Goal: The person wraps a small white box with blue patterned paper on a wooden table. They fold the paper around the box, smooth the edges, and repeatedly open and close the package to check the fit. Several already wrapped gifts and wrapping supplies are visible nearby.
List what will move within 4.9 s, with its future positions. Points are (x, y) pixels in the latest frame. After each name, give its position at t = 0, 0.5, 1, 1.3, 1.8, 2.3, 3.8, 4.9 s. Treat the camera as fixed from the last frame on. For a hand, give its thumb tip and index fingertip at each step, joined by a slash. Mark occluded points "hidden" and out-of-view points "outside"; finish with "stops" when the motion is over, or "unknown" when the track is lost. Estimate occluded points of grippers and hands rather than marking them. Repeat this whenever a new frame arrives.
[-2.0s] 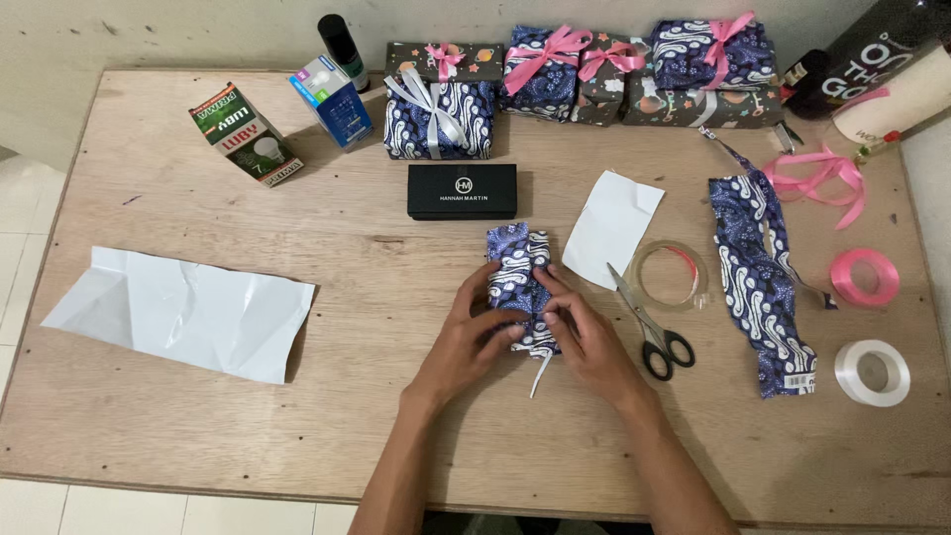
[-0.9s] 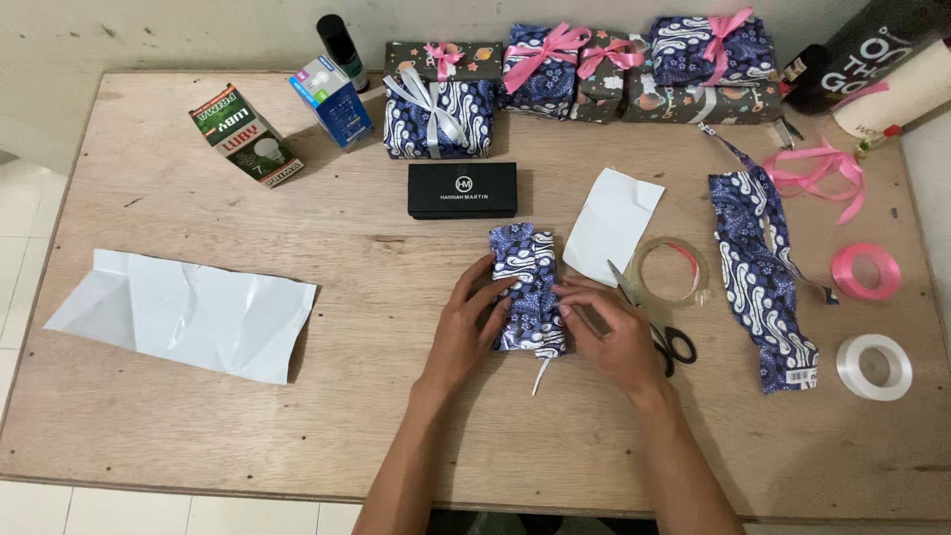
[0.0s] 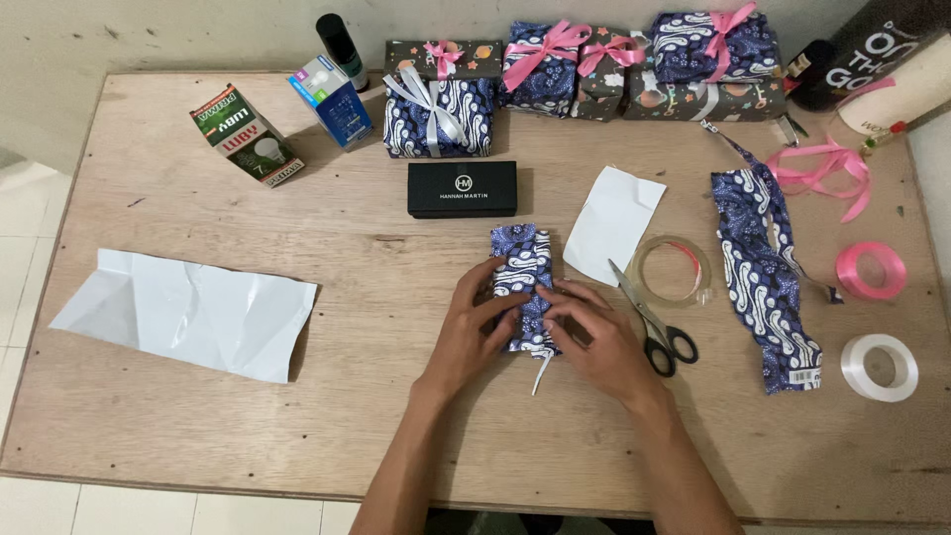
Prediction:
blue patterned wrapping paper sheet: (525, 290) (521, 290) (522, 289) (520, 287) (518, 281) (515, 283) (493, 254) (529, 260)
small white box: hidden hidden hidden hidden hidden hidden (496, 250) (519, 267)
left hand: (518, 316)/(527, 298) (516, 313)/(520, 286) (517, 317)/(522, 294) (509, 296)/(489, 254) (508, 299)/(478, 239) (508, 308)/(493, 257) (469, 278)/(441, 246) (487, 291)/(456, 242)
right hand: (545, 327)/(543, 318) (557, 323)/(557, 317) (551, 324)/(550, 317) (548, 324)/(545, 322) (560, 331)/(559, 327) (567, 337)/(562, 334) (541, 354)/(546, 348) (630, 285)/(627, 281)

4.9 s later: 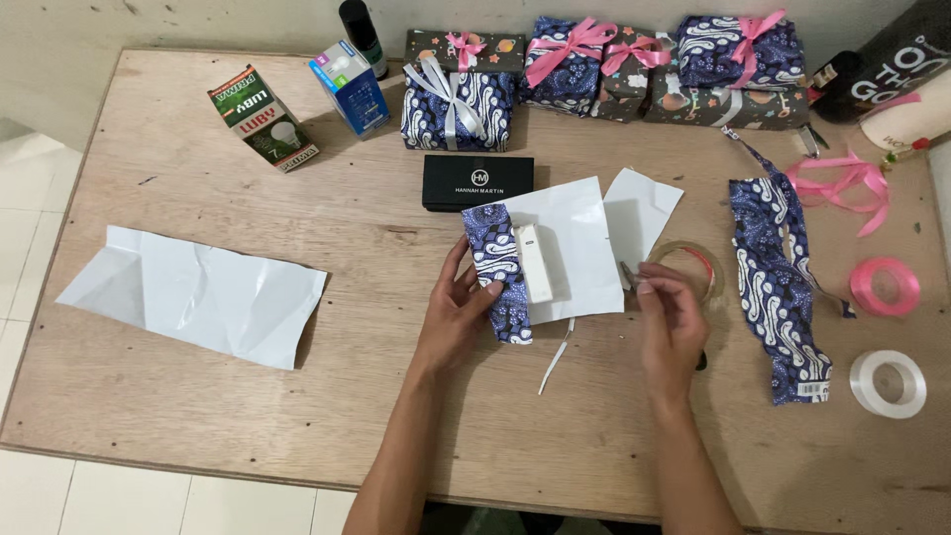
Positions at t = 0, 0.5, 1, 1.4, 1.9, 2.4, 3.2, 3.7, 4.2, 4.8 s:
blue patterned wrapping paper sheet: (542, 257) (523, 277) stops
left hand: (499, 286)/(469, 236) (516, 289)/(481, 233) (526, 298)/(486, 239) (524, 297)/(486, 240) (524, 297)/(485, 238) (521, 294)/(483, 242) (512, 285)/(487, 241) (504, 280)/(482, 237) (513, 286)/(478, 238) (519, 286)/(475, 237)
right hand: (644, 287)/(641, 283) (592, 302)/(587, 303) (551, 317)/(551, 313) (539, 320)/(537, 313) (540, 331)/(545, 331) (556, 317)/(557, 313) (553, 320)/(555, 315) (558, 316)/(558, 311) (543, 328)/(547, 323) (541, 326)/(544, 320)

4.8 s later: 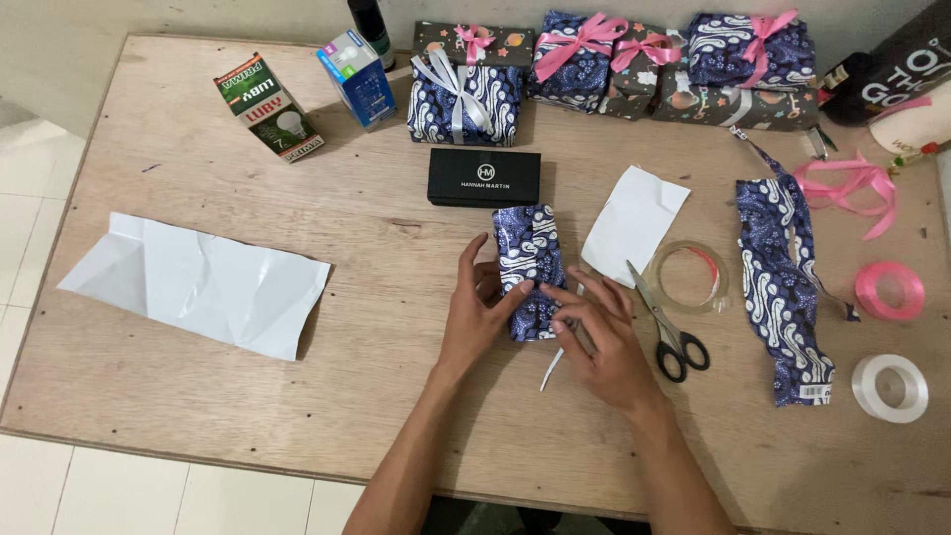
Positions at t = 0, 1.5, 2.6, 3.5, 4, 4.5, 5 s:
left hand: (529, 283)/(485, 233) (532, 291)/(484, 231) (537, 304)/(537, 289) (535, 301)/(530, 269) (532, 299)/(536, 267) (535, 300)/(536, 273) (530, 296)/(536, 278)
right hand: (551, 325)/(554, 319) (554, 326)/(557, 321) (574, 300)/(570, 282) (573, 300)/(564, 289) (577, 297)/(565, 288) (577, 299)/(566, 289) (570, 302)/(559, 294)

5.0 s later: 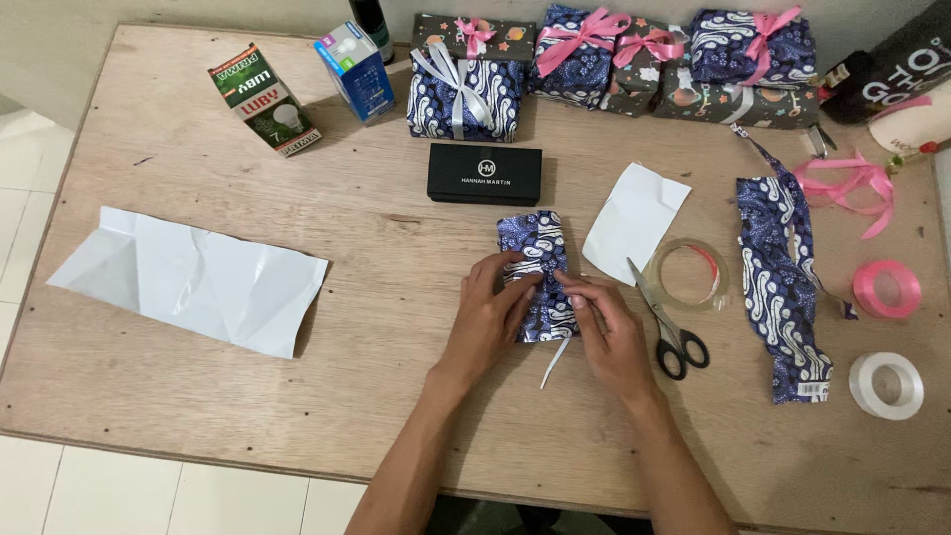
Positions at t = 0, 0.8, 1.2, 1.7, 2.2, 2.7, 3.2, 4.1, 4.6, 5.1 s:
left hand: (532, 294)/(538, 275) (534, 298)/(527, 279) (531, 298)/(525, 276) (529, 290)/(519, 268) (530, 295)/(527, 277) (547, 308)/(538, 281) (543, 308)/(538, 280) (535, 301)/(531, 284) stops
right hand: (572, 300)/(561, 291) (572, 302)/(555, 294) (604, 289)/(590, 291) (611, 286)/(594, 290) (597, 290)/(587, 294) (596, 292)/(584, 300) (569, 300)/(561, 307) (570, 310)/(568, 319) (566, 317)/(556, 318) (566, 315)/(558, 316)

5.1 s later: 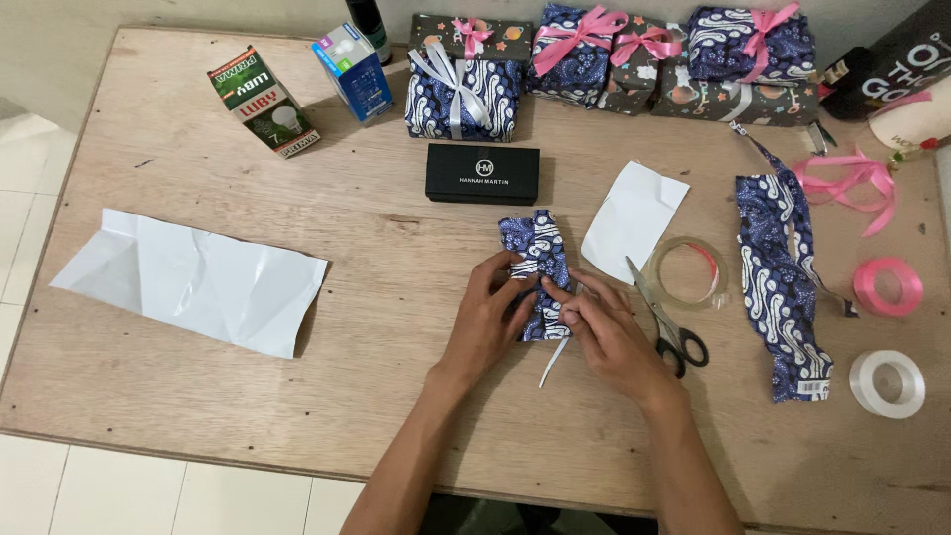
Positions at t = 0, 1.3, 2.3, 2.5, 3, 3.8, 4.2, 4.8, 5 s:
left hand: (533, 300)/(533, 278) (557, 358)/(547, 292) (540, 317)/(515, 273) (553, 323)/(524, 278) (528, 298)/(533, 281) (528, 301)/(543, 280) (535, 297)/(533, 281) (533, 299)/(522, 282) (527, 298)/(517, 269)
right hand: (564, 314)/(556, 315) (573, 304)/(566, 309) (589, 296)/(584, 302) (574, 302)/(566, 304) (578, 302)/(570, 307) (588, 297)/(578, 300) (589, 296)/(575, 286) (591, 297)/(581, 303) (583, 300)/(572, 308)

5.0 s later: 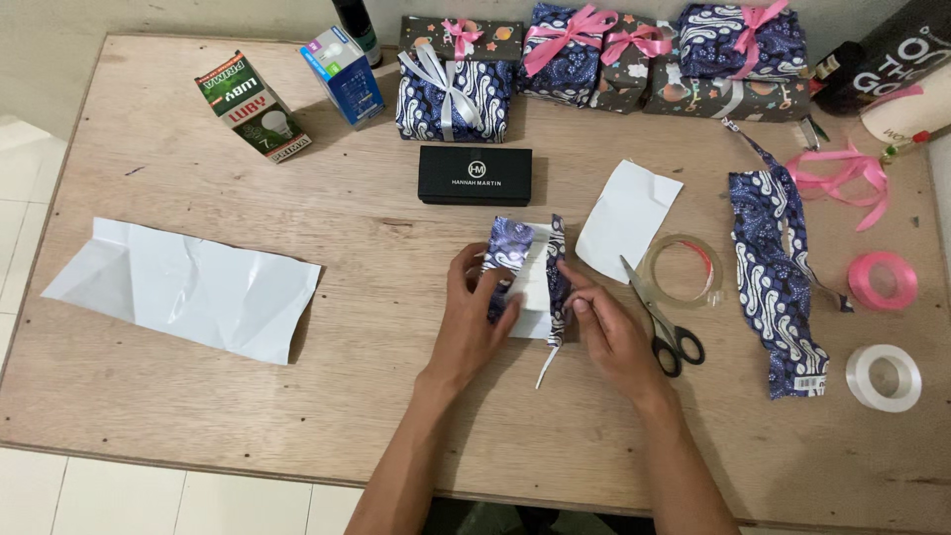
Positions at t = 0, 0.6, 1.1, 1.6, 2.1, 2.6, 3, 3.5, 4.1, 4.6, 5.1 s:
blue patterned wrapping paper sheet: (525, 278) (515, 275) (530, 281) (536, 282) (514, 279) (515, 279) (518, 278) (523, 278) (530, 277) (515, 276) (503, 275)
small white box: (533, 275) (519, 272) (530, 266) (529, 276) (519, 274) (518, 276) (514, 273) (518, 274) (530, 274) (529, 273) (521, 272)
left hand: (520, 300)/(510, 271) (441, 274)/(437, 252) (536, 342)/(554, 322) (507, 321)/(529, 296) (502, 289)/(479, 263) (501, 296)/(505, 269) (509, 295)/(501, 270) (512, 297)/(504, 272) (526, 299)/(518, 272) stops
right hand: (575, 301)/(565, 309) (602, 286)/(588, 284) (593, 297)/(579, 299) (576, 317)/(567, 314) (586, 301)/(574, 299) (590, 299)/(580, 298) (594, 294)/(584, 290) (607, 295)/(598, 289) (619, 289)/(608, 283) (598, 301)/(585, 306) (545, 333)/(542, 342)

